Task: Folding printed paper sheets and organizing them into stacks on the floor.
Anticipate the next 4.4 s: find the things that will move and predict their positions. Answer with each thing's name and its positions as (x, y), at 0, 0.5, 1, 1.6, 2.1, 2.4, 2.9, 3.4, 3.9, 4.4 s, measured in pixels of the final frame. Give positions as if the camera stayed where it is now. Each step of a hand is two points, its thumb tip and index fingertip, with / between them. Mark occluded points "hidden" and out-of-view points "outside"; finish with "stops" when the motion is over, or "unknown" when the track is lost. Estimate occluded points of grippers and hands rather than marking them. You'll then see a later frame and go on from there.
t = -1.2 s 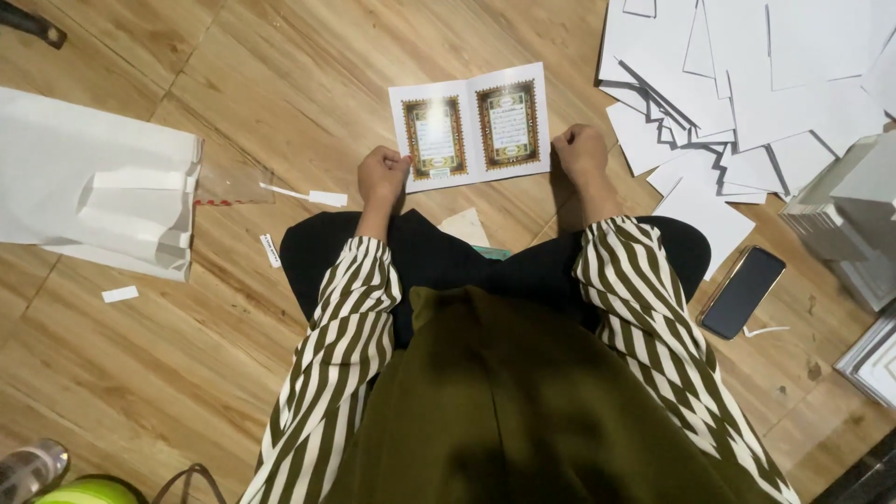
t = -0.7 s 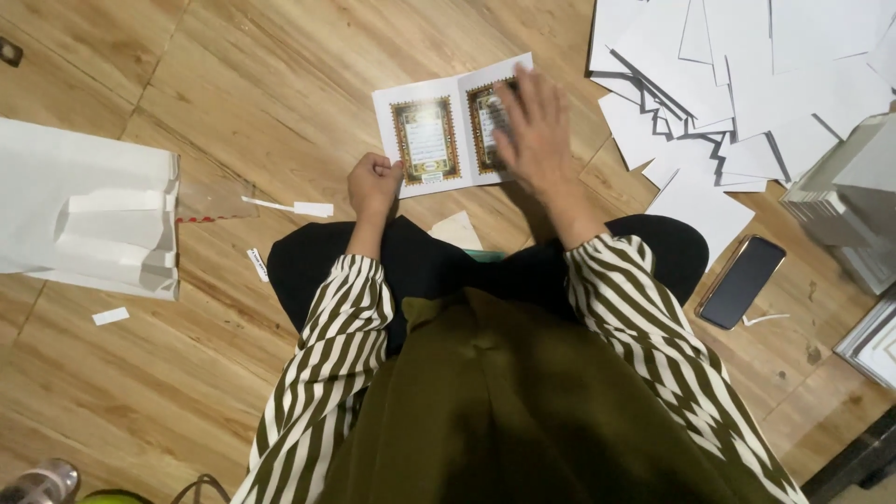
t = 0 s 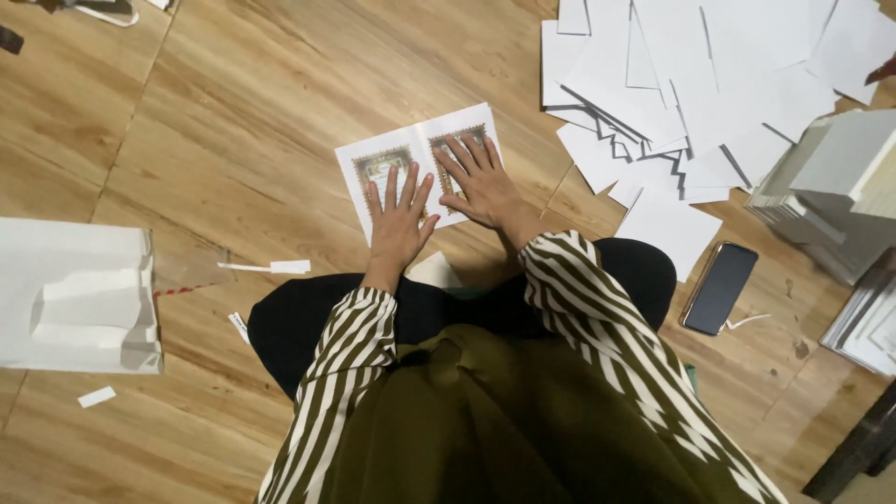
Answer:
folded sheet with ornate printed pages: hidden (747, 46) (739, 48) (506, 346) (481, 331) (440, 258) (416, 188) (417, 176) (425, 204) (425, 204)
folded sheet with ornate printed pages: hidden hidden hidden hidden hidden hidden hidden hidden (714, 110) (683, 144)
left hand: (437, 217)/(430, 177) (436, 219)/(416, 174) (489, 222)/(460, 167) (517, 310)/(494, 246) (406, 271)/(414, 277) (369, 222)/(376, 219) (358, 189)/(355, 186) (442, 215)/(440, 171) (444, 216)/(440, 172) (533, 249)/(555, 189)
right hand: (439, 196)/(438, 148) (701, 77)/(738, 75) (730, 90)/(724, 90) (537, 239)/(545, 245) (600, 189)/(605, 198) (511, 206)/(519, 189) (477, 167)/(492, 154) (486, 154)/(508, 139) (685, 144)/(715, 118) (738, 169)/(731, 147)

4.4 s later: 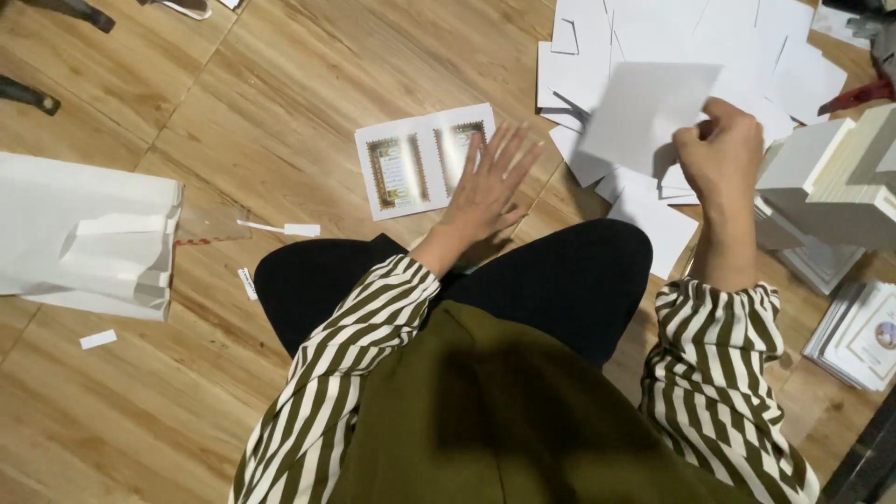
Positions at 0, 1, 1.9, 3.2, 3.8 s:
folded sheet with ornate printed pages: (650, 118) (461, 200) (440, 132) (431, 159) (431, 159)
left hand: (521, 211)/(539, 143) (465, 234)/(456, 201) (371, 162)/(368, 169) (443, 194)/(439, 155) (467, 168)/(439, 129)
right hand: (698, 142)/(691, 123) (464, 240)/(459, 217) (527, 141)/(520, 147) (589, 65)/(627, 41) (641, 107)/(636, 91)

